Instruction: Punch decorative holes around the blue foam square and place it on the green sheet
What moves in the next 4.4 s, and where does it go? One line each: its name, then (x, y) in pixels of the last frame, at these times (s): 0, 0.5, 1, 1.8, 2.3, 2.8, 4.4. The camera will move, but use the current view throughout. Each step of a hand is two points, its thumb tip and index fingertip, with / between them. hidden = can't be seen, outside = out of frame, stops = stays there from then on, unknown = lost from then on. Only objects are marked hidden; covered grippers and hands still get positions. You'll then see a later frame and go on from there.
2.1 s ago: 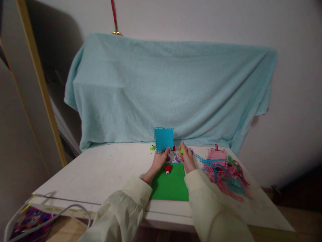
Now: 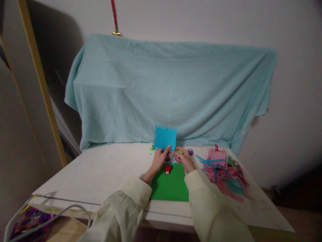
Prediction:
blue foam square: (165, 138) (165, 140) (164, 138) (165, 137) (168, 139) (167, 137) (171, 141)
green frog-shaped craft punch: (180, 153) (181, 152) (181, 153) (183, 148) (186, 149) (181, 153) hidden
right hand: (174, 151)/(175, 152) (175, 150)/(176, 151) (182, 144)/(177, 149) (178, 147)/(178, 145) (180, 145)/(179, 147) (180, 145)/(177, 156) unknown

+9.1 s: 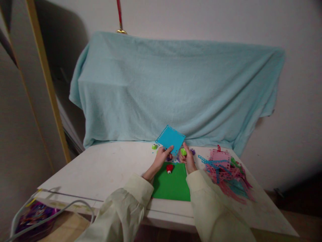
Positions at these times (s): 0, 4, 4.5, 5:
green frog-shaped craft punch: (183, 152) hidden hidden (212, 204)

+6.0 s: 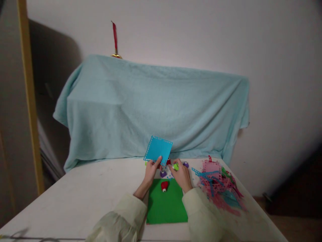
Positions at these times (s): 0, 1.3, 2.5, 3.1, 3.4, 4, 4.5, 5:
green frog-shaped craft punch: (176, 167) (169, 173) (168, 172) (168, 173) stops
left hand: (162, 157)/(161, 168) (162, 158)/(162, 157) (162, 158)/(162, 165) stops
right hand: (171, 165)/(174, 165) (165, 175)/(166, 166) (165, 175)/(166, 170) (165, 175)/(165, 171) (165, 174)/(164, 171) (166, 175)/(164, 173) stops

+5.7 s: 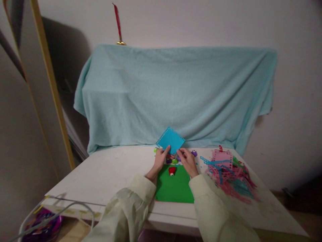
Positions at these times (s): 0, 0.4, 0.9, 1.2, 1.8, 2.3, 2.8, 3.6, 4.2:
blue foam square: (171, 141) (175, 143) (179, 141) stops
left hand: (170, 147)/(172, 154) (174, 150)/(171, 160) (176, 151)/(174, 154) (175, 152)/(174, 154) stops
right hand: (179, 153)/(178, 152) (182, 150)/(182, 153) (186, 149)/(186, 152) stops

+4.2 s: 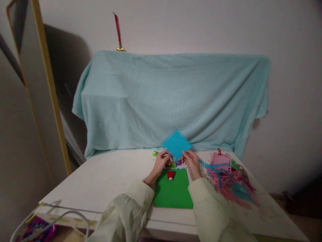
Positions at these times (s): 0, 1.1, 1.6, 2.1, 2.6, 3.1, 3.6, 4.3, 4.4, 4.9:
blue foam square: (177, 145) (176, 145) (177, 144) (177, 144) (177, 144) (176, 143) (174, 144) (167, 141) stops
right hand: (184, 152)/(184, 155) (184, 152)/(184, 155) (184, 152)/(184, 155) (184, 152)/(184, 155) (184, 152)/(185, 155) (182, 152)/(182, 154) (182, 153)/(181, 154) (201, 152)/(200, 150) (201, 152)/(201, 150) (193, 153)/(191, 150)

